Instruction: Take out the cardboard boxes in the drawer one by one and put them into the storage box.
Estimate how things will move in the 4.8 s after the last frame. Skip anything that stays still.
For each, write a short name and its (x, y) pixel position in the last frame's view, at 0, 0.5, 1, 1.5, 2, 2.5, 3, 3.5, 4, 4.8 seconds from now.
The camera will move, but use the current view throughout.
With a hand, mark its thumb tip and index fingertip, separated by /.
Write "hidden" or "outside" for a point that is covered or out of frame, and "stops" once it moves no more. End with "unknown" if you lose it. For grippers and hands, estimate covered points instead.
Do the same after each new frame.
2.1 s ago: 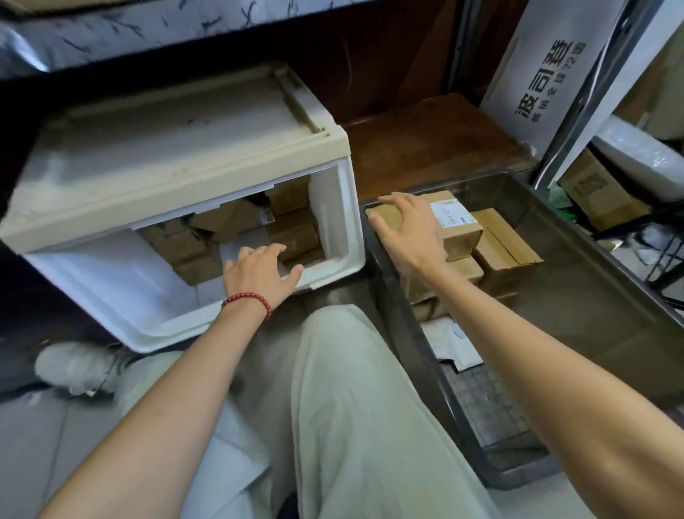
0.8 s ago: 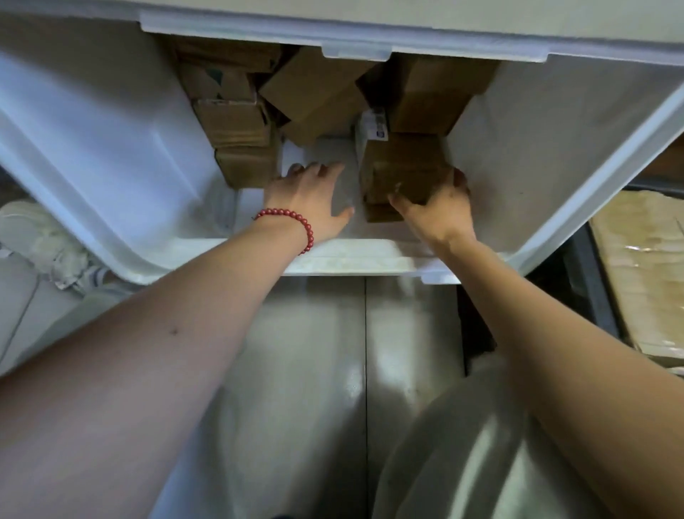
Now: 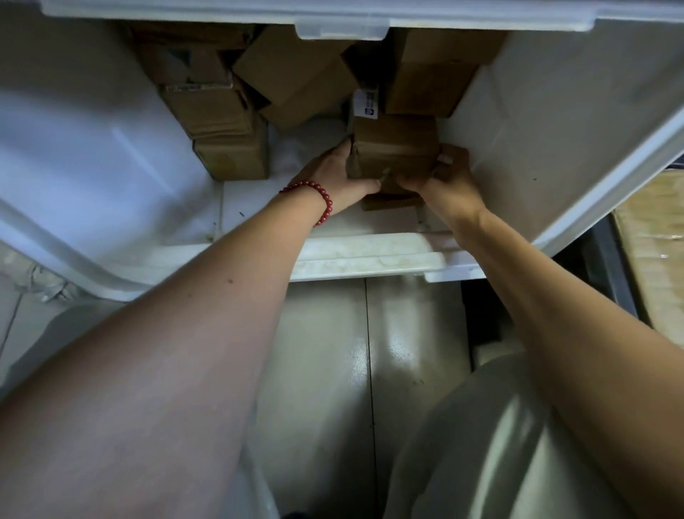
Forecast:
worn taped cardboard box: (393, 147) (396, 168) (355, 210) (303, 280) (282, 295) (261, 331) (280, 309) (277, 295) (263, 313) outside
left hand: (382, 175)/(367, 137) (383, 188)/(343, 145) (333, 233)/(286, 178) (232, 353)/(194, 325) (181, 399)/(153, 349) (32, 415)/(60, 369) outside/(74, 364) (4, 482)/(45, 369) outside/(0, 374) unknown
right hand: (397, 178)/(428, 152) (405, 185)/(444, 162) (392, 255)/(423, 191) (353, 409)/(392, 314) (370, 351)/(397, 273) (368, 350)/(373, 292) (396, 347)/(403, 300) (392, 366)/(398, 311) (403, 371)/(322, 361) unknown

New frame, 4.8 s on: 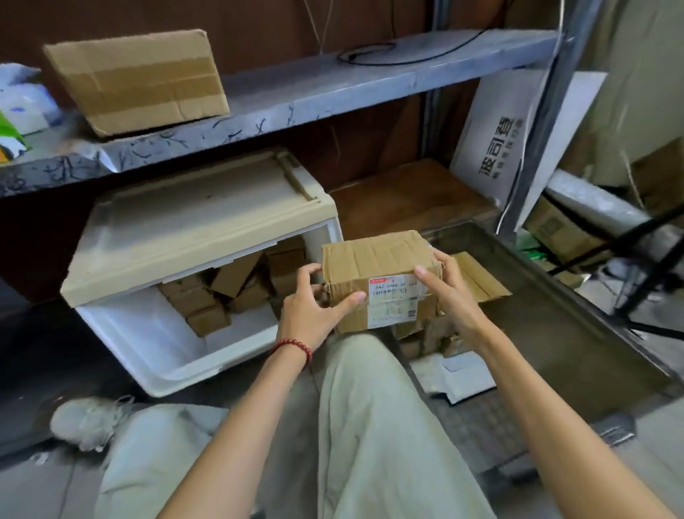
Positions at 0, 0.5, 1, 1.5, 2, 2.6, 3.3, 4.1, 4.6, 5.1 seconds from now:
worn taped cardboard box: (381, 278) (479, 257) (504, 272) (473, 260) (475, 248) stops
small cardboard box with large shipping label: (286, 268) (286, 268) (286, 268) (286, 268) (286, 268) (286, 268) (286, 268) (289, 277) (267, 288) (233, 309)
left hand: (365, 295)/(327, 267) (458, 253)/(445, 216) (483, 266)/(482, 245) (452, 264)/(444, 245) (374, 272)/(365, 258) (215, 330)/(193, 311) (270, 296)/(257, 275) (279, 286)/(266, 274) (263, 297)/(242, 288) (241, 314)/(201, 304)
right hand: (411, 265)/(422, 249) (516, 268)/(551, 256) (515, 267)/(563, 262) (473, 272)/(490, 264) (410, 257)/(425, 247) (278, 310)/(296, 288) (292, 296)/(306, 270) (290, 297)/(304, 271) (272, 313)/(286, 280) (258, 346)/(258, 301)

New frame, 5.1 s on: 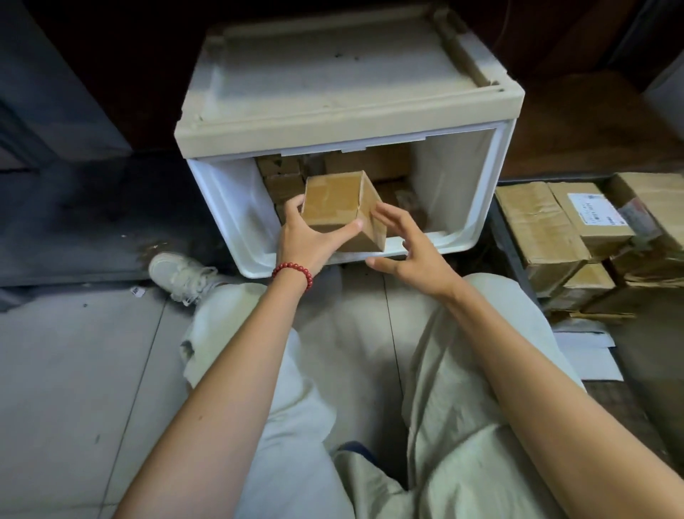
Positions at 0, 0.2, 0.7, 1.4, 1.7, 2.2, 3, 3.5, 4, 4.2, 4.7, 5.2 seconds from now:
small cardboard box with large shipping label: (343, 210) (348, 210) (360, 222) (372, 213) (370, 215) (359, 234) (622, 263) (650, 338) (537, 357) (519, 361) (514, 357) (546, 341)
left hand: (359, 220)/(311, 194) (353, 216)/(308, 198) (325, 204)/(318, 214) (343, 215)/(329, 221) (346, 217)/(335, 217) (333, 216)/(314, 228) (630, 248)/(587, 197) (653, 314)/(652, 276) (608, 303)/(612, 286) (607, 302)/(612, 284) (604, 303)/(611, 287) (577, 284)/(571, 266)
right hand: (367, 262)/(377, 208) (380, 253)/(408, 197) (388, 237)/(407, 209) (409, 204)/(411, 216) (419, 201)/(407, 211) (382, 225)/(381, 231) (662, 246)/(669, 247) (677, 335)/(663, 331) (549, 339)/(554, 346) (534, 341)/(539, 346) (524, 335)/(538, 336) (588, 315)/(605, 303)

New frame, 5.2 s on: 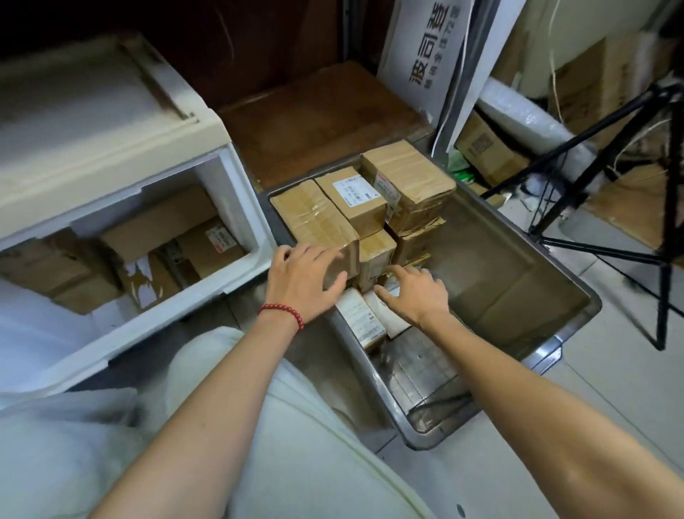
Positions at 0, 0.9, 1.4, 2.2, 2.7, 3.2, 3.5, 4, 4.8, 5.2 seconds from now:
narrow cardboard box with torn label: (147, 280) (147, 280) (147, 280) (142, 282) (123, 281) (107, 304) (112, 325) (113, 332) (121, 318) (116, 322)
left hand: (345, 270)/(339, 254) (109, 319)/(83, 298) (115, 306)/(93, 296) (145, 296)/(142, 310) (111, 281)/(105, 292) (89, 326)/(69, 306) (110, 353)/(69, 323) (129, 359)/(90, 319) (125, 353)/(24, 305) (116, 344)/(49, 317)
right hand: (376, 283)/(389, 265) (141, 288)/(167, 258) (135, 292)/(152, 269) (149, 294)/(169, 288) (117, 294)/(141, 273) (119, 327)/(139, 287) (140, 344)/(152, 312) (112, 318)/(139, 317) (173, 270)/(158, 300) (164, 265)/(147, 289)

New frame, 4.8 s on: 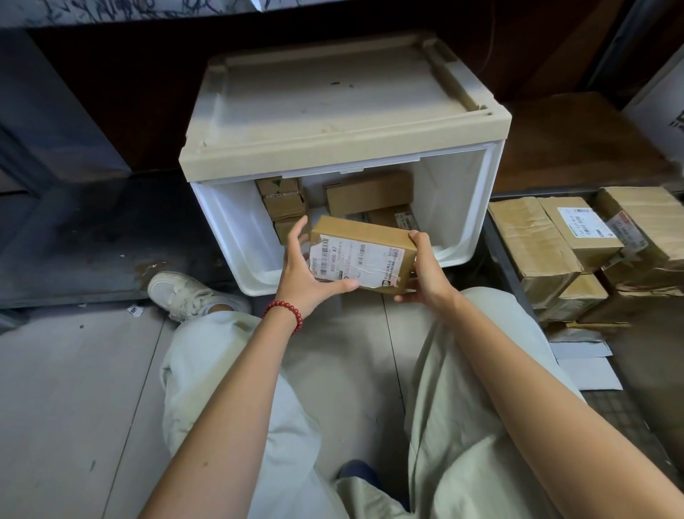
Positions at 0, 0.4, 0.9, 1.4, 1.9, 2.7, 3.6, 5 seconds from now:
narrow cardboard box with torn label: (361, 255) (358, 256) (383, 249) (530, 231) (637, 353) (528, 350) (564, 356) hidden
left hand: (357, 284)/(308, 218) (351, 274)/(317, 233) (375, 287)/(340, 219) (536, 231)/(488, 192) (592, 292)/(596, 254) (519, 268)/(508, 236) (409, 250)/(391, 225) (363, 228)/(348, 216)
right hand: (411, 233)/(385, 253) (409, 226)/(383, 241) (413, 227)/(423, 212) (519, 261)/(547, 223) (650, 347)/(645, 331) (533, 347)/(540, 348) (544, 264)/(564, 261) (382, 239)/(407, 221)

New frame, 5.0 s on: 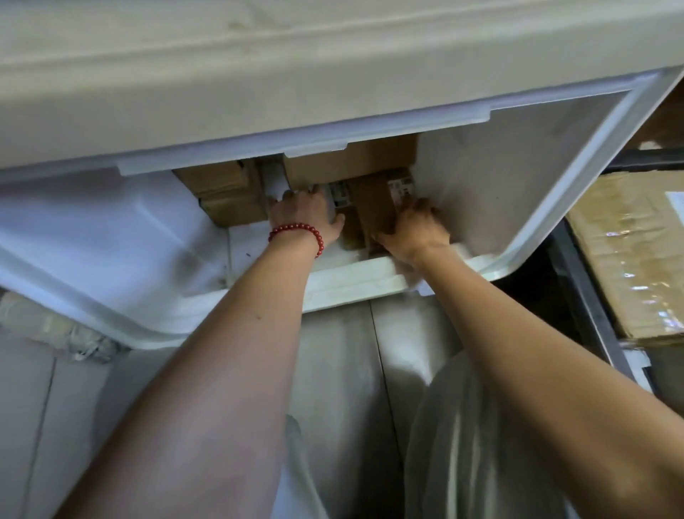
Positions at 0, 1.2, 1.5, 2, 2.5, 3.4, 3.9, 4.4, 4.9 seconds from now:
flat cardboard box with wraparound label: (383, 205) (347, 217) (345, 260) (318, 377) (305, 363) (339, 341) (413, 338) outside outside
left hand: (342, 213)/(317, 190) (340, 226)/(309, 204) (312, 272)/(293, 237) (236, 373)/(202, 344) (202, 368)/(168, 342) (262, 388)/(226, 320) (313, 363)/(266, 288) outside outside
right hand: (371, 230)/(408, 196) (377, 227)/(381, 206) (422, 280)/(417, 220) (403, 371)/(417, 289) (390, 337)/(411, 280) (432, 294)/(430, 265) (465, 299)/(477, 259) outside outside

